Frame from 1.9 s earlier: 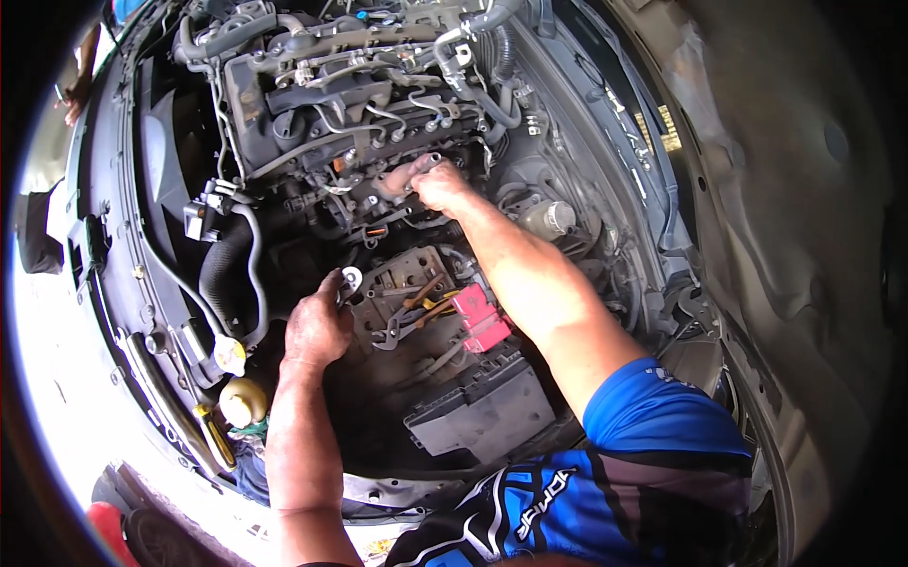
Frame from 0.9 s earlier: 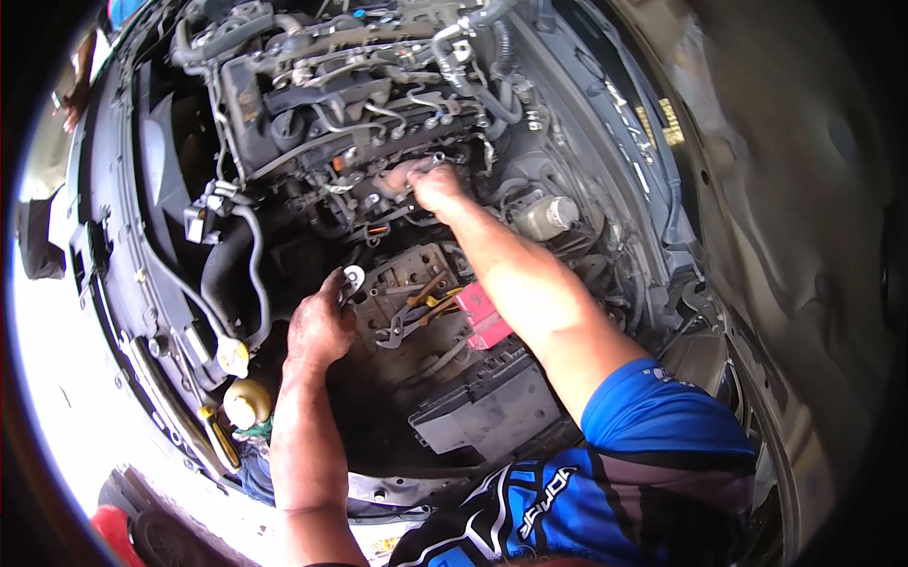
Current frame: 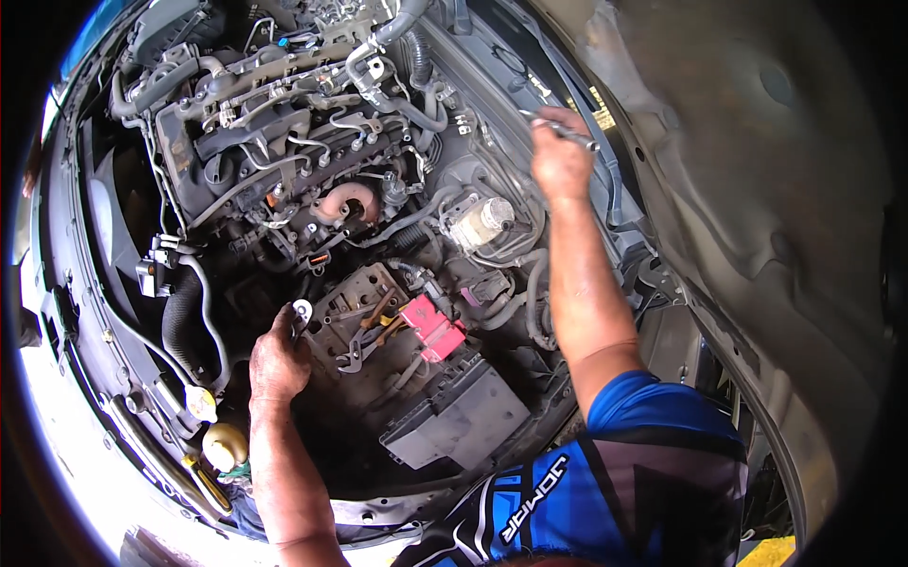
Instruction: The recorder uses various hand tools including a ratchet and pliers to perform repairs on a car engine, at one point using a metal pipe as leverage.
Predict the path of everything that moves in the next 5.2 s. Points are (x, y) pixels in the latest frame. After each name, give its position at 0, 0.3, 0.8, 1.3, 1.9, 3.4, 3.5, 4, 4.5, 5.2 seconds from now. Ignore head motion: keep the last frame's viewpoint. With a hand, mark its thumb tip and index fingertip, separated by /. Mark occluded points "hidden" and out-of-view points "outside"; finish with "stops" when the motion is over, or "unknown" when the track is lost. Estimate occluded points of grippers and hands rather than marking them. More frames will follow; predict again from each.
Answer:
chrome ratchet with dark grip: (298, 320) (304, 318) (319, 296) hidden hidden (301, 345) (301, 345) (295, 333) (309, 324) (573, 145)
long metal bit socket: (565, 132) (606, 132) (318, 254) (168, 456) hidden hidden hidden hidden hidden hidden
short chrome socket: hidden hidden (153, 461) (153, 461) (153, 462) (307, 284) (307, 284) (276, 274) (405, 187) (575, 104)
left hand: (299, 342)/(290, 303) (302, 341)/(293, 302) (314, 327)/(310, 300) (290, 296)/(277, 274) (269, 334)/(259, 314) (302, 315)/(289, 283) (303, 315)/(290, 284) (290, 308)/(259, 283) (284, 312)/(276, 287) (288, 322)/(272, 301)
right hand: (536, 121)/(539, 114) (581, 120)/(586, 113) (338, 275)/(320, 260) (156, 437)/(157, 444) (160, 475)/(144, 456) (306, 284)/(305, 276) (305, 284)/(303, 273) (325, 393)/(312, 364) (361, 367)/(352, 357) (569, 173)/(586, 161)

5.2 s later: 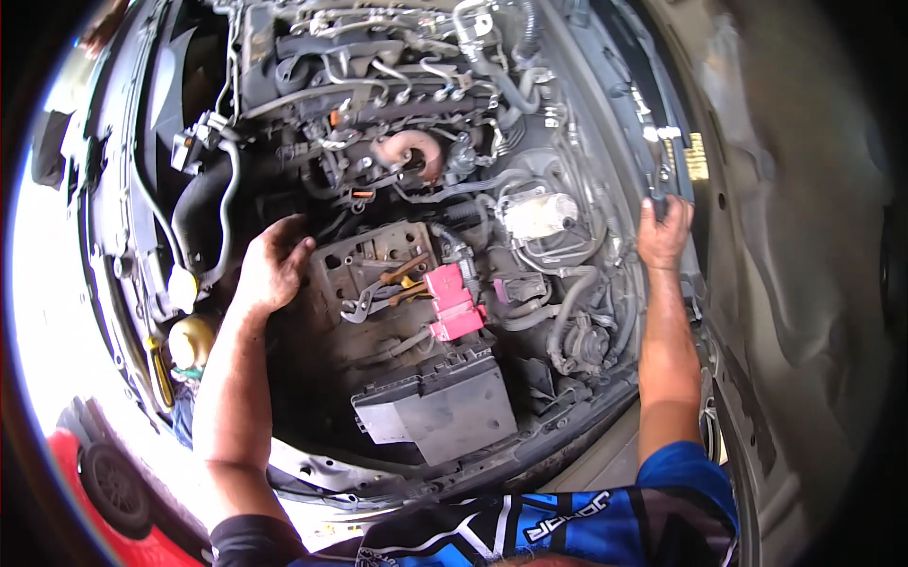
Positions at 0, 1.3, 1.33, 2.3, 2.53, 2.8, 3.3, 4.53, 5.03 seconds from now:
chrome ratchet with dark grip: (655, 173) (642, 185) (642, 185) (642, 184) (641, 183) (642, 185) (630, 175) (648, 189) (647, 187)
short chrome socket: (670, 133) (649, 153) (650, 153) (650, 152) (648, 150) (650, 151) (638, 139) (657, 156) (660, 152)
left hand: (308, 241)/(300, 216) (450, 173)/(424, 168) (451, 172)/(425, 168) (450, 177)/(421, 165) (450, 181)/(425, 172) (441, 176)/(422, 170) (389, 178)/(382, 179) (415, 179)/(411, 182) (413, 176)/(408, 175)
right hand: (644, 200)/(664, 193) (639, 210)/(658, 200) (639, 210)/(659, 201) (638, 208)/(658, 200) (638, 208)/(659, 199) (638, 209)/(657, 199) (623, 199)/(643, 188) (639, 208)/(659, 200) (639, 208)/(657, 199)

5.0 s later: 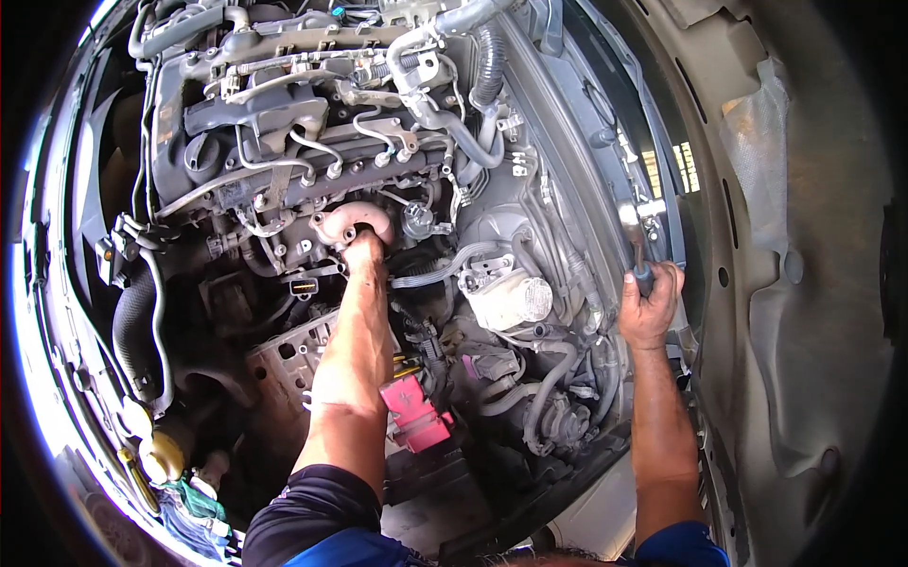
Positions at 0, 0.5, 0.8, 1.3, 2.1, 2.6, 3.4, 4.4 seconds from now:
chrome ratchet with dark grip: (637, 251) (641, 252) (642, 256) (641, 254) (640, 256) (646, 248) (651, 254) (380, 276)
left hand: (376, 231)/(371, 228) (389, 217)/(393, 210) (373, 241)/(390, 236) (375, 220)/(375, 217) (384, 221)/(387, 234) (383, 223)/(387, 224) (404, 283)/(397, 274) (382, 282)/(368, 274)
right hand: (627, 276)/(648, 265) (632, 277)/(652, 267) (632, 278)/(653, 268) (632, 277)/(653, 267) (632, 278)/(652, 267) (633, 273)/(653, 263) (643, 278)/(665, 262) (394, 290)/(403, 278)

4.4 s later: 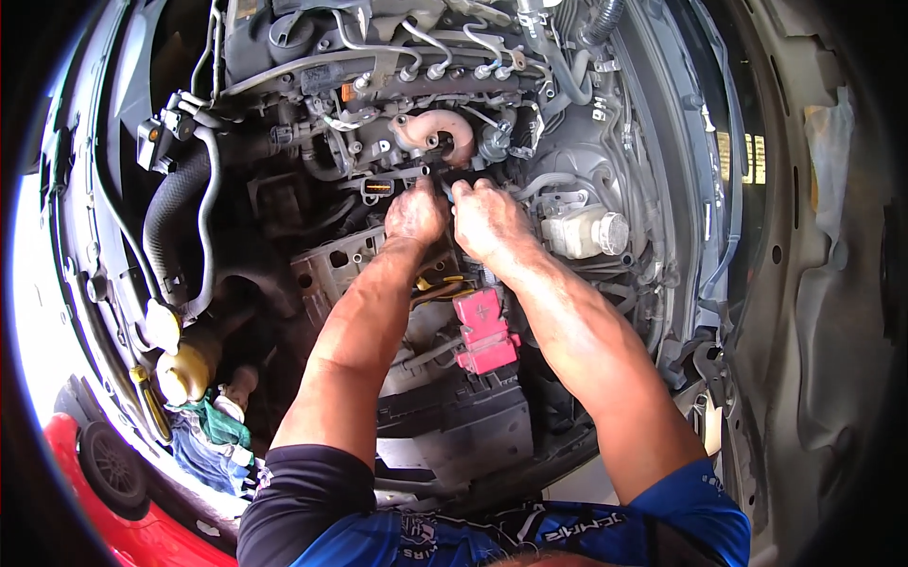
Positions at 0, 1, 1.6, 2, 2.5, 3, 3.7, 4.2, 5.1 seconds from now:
chrome ratchet with dark grip: (445, 190) (450, 205) (456, 163) (457, 152) (446, 171) (454, 182) (462, 173) (462, 183) (453, 176)
left hand: (440, 199)/(424, 190) (436, 206)/(423, 188) (438, 202)/(429, 180) (446, 203)/(436, 180) (443, 203)/(432, 181) (444, 206)/(426, 181) (459, 186)/(442, 171) (455, 159)/(445, 155) (433, 153)/(438, 156)
right hand: (459, 206)/(469, 195) (467, 235)/(469, 218) (472, 168)/(472, 157) (461, 161)/(467, 157) (467, 181)/(468, 173) (477, 196)/(472, 181) (483, 197)/(478, 169) (469, 213)/(478, 189) (475, 198)/(470, 179)

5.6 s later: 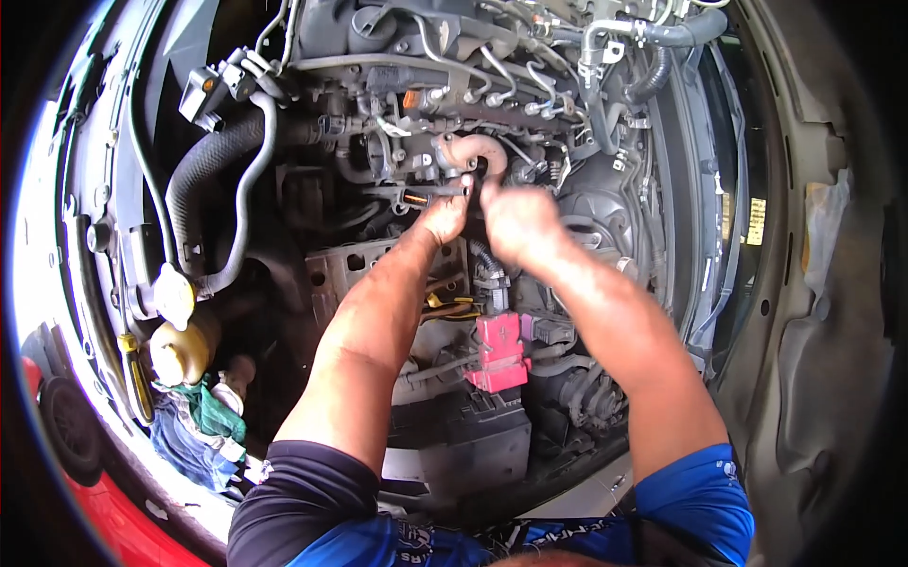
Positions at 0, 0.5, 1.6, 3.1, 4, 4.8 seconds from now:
chrome ratchet with dark grip: (477, 186) (484, 170) (478, 183) (713, 245) (711, 240) (726, 272)
left hand: (472, 175)/(470, 180) (467, 174)/(467, 177) (473, 182)/(465, 174) (494, 190)/(484, 175) (498, 175)/(469, 162) (476, 235)/(483, 233)
right hand: (496, 214)/(498, 201) (494, 184)/(501, 173) (495, 203)/(498, 191) (694, 275)/(712, 276) (697, 275)/(713, 275) (708, 284)/(723, 286)

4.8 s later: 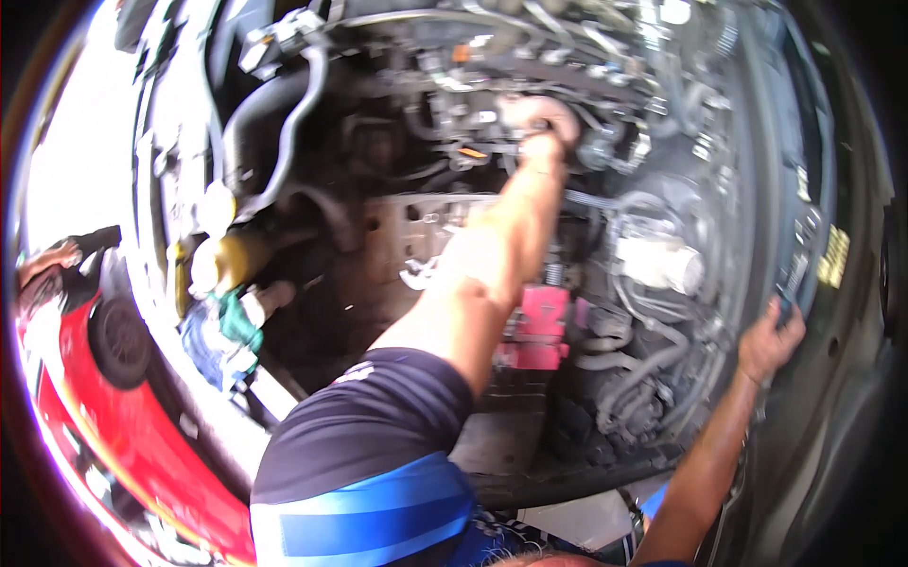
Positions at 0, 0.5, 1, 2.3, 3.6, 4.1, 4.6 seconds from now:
chrome ratchet with dark grip: (794, 276) (797, 249) (797, 248) (524, 153) (523, 112) (522, 120) (507, 158)
left hand: (509, 195)/(520, 194) (509, 102)/(514, 106) (528, 100)/(536, 104) (486, 142)/(492, 139) (521, 164)/(513, 143) (502, 171)/(496, 138) (491, 166)/(488, 137)
right hand: (773, 287)/(789, 292) (772, 270)/(787, 273) (769, 278)/(787, 285) (558, 179)/(564, 166) (537, 120)/(546, 103) (542, 129)/(548, 115) (526, 201)/(531, 185)

